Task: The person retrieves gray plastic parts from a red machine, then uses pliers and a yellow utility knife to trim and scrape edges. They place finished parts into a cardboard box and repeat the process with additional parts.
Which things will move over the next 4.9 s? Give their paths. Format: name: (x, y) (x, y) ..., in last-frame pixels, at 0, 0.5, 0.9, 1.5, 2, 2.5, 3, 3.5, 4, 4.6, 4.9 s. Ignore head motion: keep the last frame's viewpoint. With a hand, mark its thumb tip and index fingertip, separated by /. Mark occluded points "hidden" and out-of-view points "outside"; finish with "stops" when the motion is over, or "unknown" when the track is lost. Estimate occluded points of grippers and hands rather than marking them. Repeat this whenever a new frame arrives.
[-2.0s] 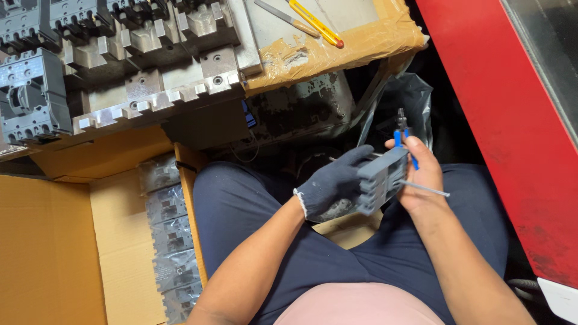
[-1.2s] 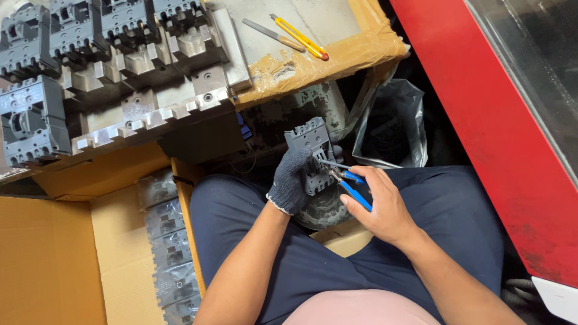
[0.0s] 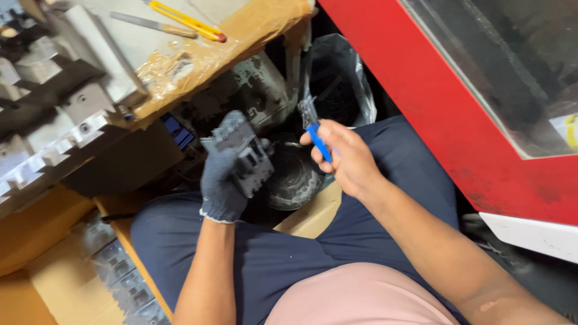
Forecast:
gray plastic housing: (242, 153) (244, 151) (256, 140) (256, 138) (263, 139) (259, 143) (245, 99) (175, 22) (175, 17) (176, 10) (171, 1)
blue-handled cutting pliers: (315, 135) (293, 137) (297, 98) outside outside stops
metal file with tan handle: (154, 25) (154, 25) (154, 25) (154, 25) (144, 19) (241, 41) (304, 111) (298, 124) (227, 72) (210, 53) (211, 48)
left hand: (233, 156)/(245, 129) (237, 147)/(236, 118) (269, 157)/(250, 120) (267, 159)/(251, 125) (272, 159)/(256, 124) (266, 159)/(256, 128) (253, 113)/(249, 94) (186, 28)/outside (188, 30)/outside (190, 23)/outside (191, 24)/outside
right hand: (319, 134)/(307, 131) (302, 145)/(295, 135) (287, 115)/(292, 93) (182, 3)/outside (170, 32)/(160, 15) (257, 73)/(249, 65) (312, 121)/(301, 124) (299, 118)/(292, 130) (238, 81)/(237, 97) (215, 62)/(217, 76) (216, 58)/(222, 77)

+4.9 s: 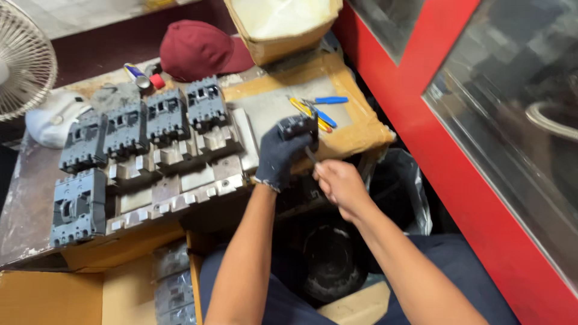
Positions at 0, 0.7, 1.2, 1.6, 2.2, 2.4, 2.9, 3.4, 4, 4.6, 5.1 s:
gray plastic housing: (299, 131) (311, 176) (394, 259) (369, 238) (302, 139) (302, 140) (300, 135) (300, 139) (288, 148) (283, 228) (318, 232)
metal file with tan handle: (312, 158) (376, 214) (415, 185) (437, 195) (349, 190) (326, 177) (321, 172) (316, 168) (354, 241) (376, 238) (286, 140)
left hand: (307, 144)/(308, 129) (327, 191)/(317, 162) (396, 271)/(367, 211) (378, 259)/(365, 215) (309, 147)/(304, 125) (308, 147)/(303, 126) (307, 144)/(302, 123) (305, 143)/(298, 119) (296, 148)/(290, 127) (271, 229)/(273, 207) (324, 242)/(315, 226)
right hand: (314, 165)/(316, 177) (377, 211)/(369, 217) (415, 198)/(406, 202) (439, 197)/(429, 201) (360, 202)/(355, 212) (334, 185)/(331, 197) (312, 161)/(311, 169) (313, 166)/(314, 177) (361, 247)/(360, 259) (381, 255)/(373, 249) (298, 154)/(295, 142)

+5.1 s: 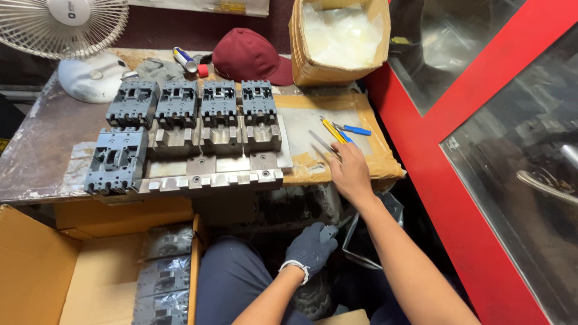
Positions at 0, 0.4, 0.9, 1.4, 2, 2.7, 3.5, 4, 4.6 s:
gray plastic housing: (329, 234) (330, 237) (325, 224) (337, 260) (344, 270) (316, 238) (319, 237) (320, 238) (315, 231)
yellow utility knife: (335, 133) (327, 137) (356, 140) (379, 253) (372, 254) (346, 265) (329, 264) (328, 264) (325, 269)
left hand: (336, 242)/(325, 228) (336, 243)/(325, 229) (331, 232)/(316, 215) (337, 237)/(342, 240) (334, 237)/(346, 242) (304, 220)/(319, 223) (307, 219)/(323, 223) (308, 219)/(323, 223) (307, 221)/(315, 216)
right hand: (337, 159)/(337, 148) (332, 143)/(335, 131) (356, 153)/(356, 145) (375, 249)/(367, 253) (359, 261)/(361, 256) (347, 268)/(345, 265) (334, 266)/(334, 266) (333, 266)/(333, 267) (326, 274)/(324, 275)

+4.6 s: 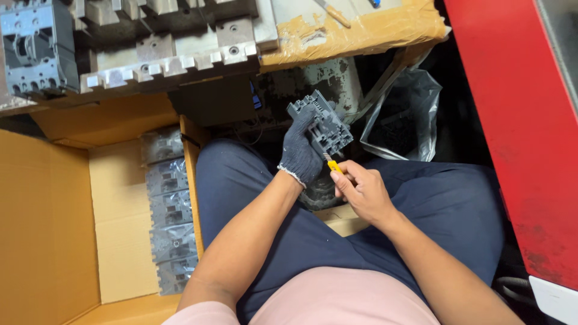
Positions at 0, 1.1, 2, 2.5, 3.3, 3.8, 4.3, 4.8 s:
gray plastic housing: (321, 125) (316, 124) (316, 124) (317, 125) (318, 125) (332, 122) (336, 124) (344, 126)
yellow utility knife: (334, 167) (333, 175) (354, 149) (353, 147) (363, 152) (371, 147) (353, 154) (350, 150)
left hand: (310, 113)/(321, 106) (303, 113)/(316, 92) (294, 105)/(314, 101) (296, 105)/(317, 100) (295, 110)/(320, 99) (315, 117)/(335, 89) (319, 116)/(338, 92) (334, 128)/(344, 94)
right hand: (332, 175)/(331, 175) (328, 181)/(329, 172) (356, 155)/(358, 142) (354, 152)/(356, 141) (356, 156)/(353, 151) (373, 155)/(361, 148) (357, 166)/(361, 165) (353, 162)/(363, 167)

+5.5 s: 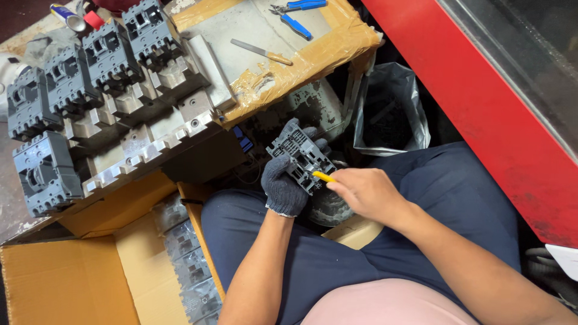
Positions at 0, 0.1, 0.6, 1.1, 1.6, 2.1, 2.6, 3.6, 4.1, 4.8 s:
gray plastic housing: (301, 157) (300, 158) (320, 182) (303, 160) (294, 156) (290, 156) stops
yellow utility knife: (323, 177) (334, 166) (363, 149) (344, 160) (315, 186) (311, 201) (331, 174) (333, 162) (323, 180) (321, 180)
left hand: (285, 159)/(296, 125) (284, 159)/(295, 124) (295, 149)/(334, 148) (285, 152)/(314, 135) (274, 149)/(296, 131) (272, 149)/(290, 130) (270, 149)/(287, 128) (270, 150)/(290, 134) (271, 149)/(292, 134) (271, 151)/(294, 136)
right hand: (331, 184)/(334, 180) (339, 175)/(338, 169) (345, 176)/(344, 147) (349, 161)/(345, 167) (318, 190)/(325, 190) (318, 207)/(314, 201) (336, 179)/(326, 164) (336, 168)/(326, 165) (325, 185)/(320, 174) (321, 186)/(317, 175)

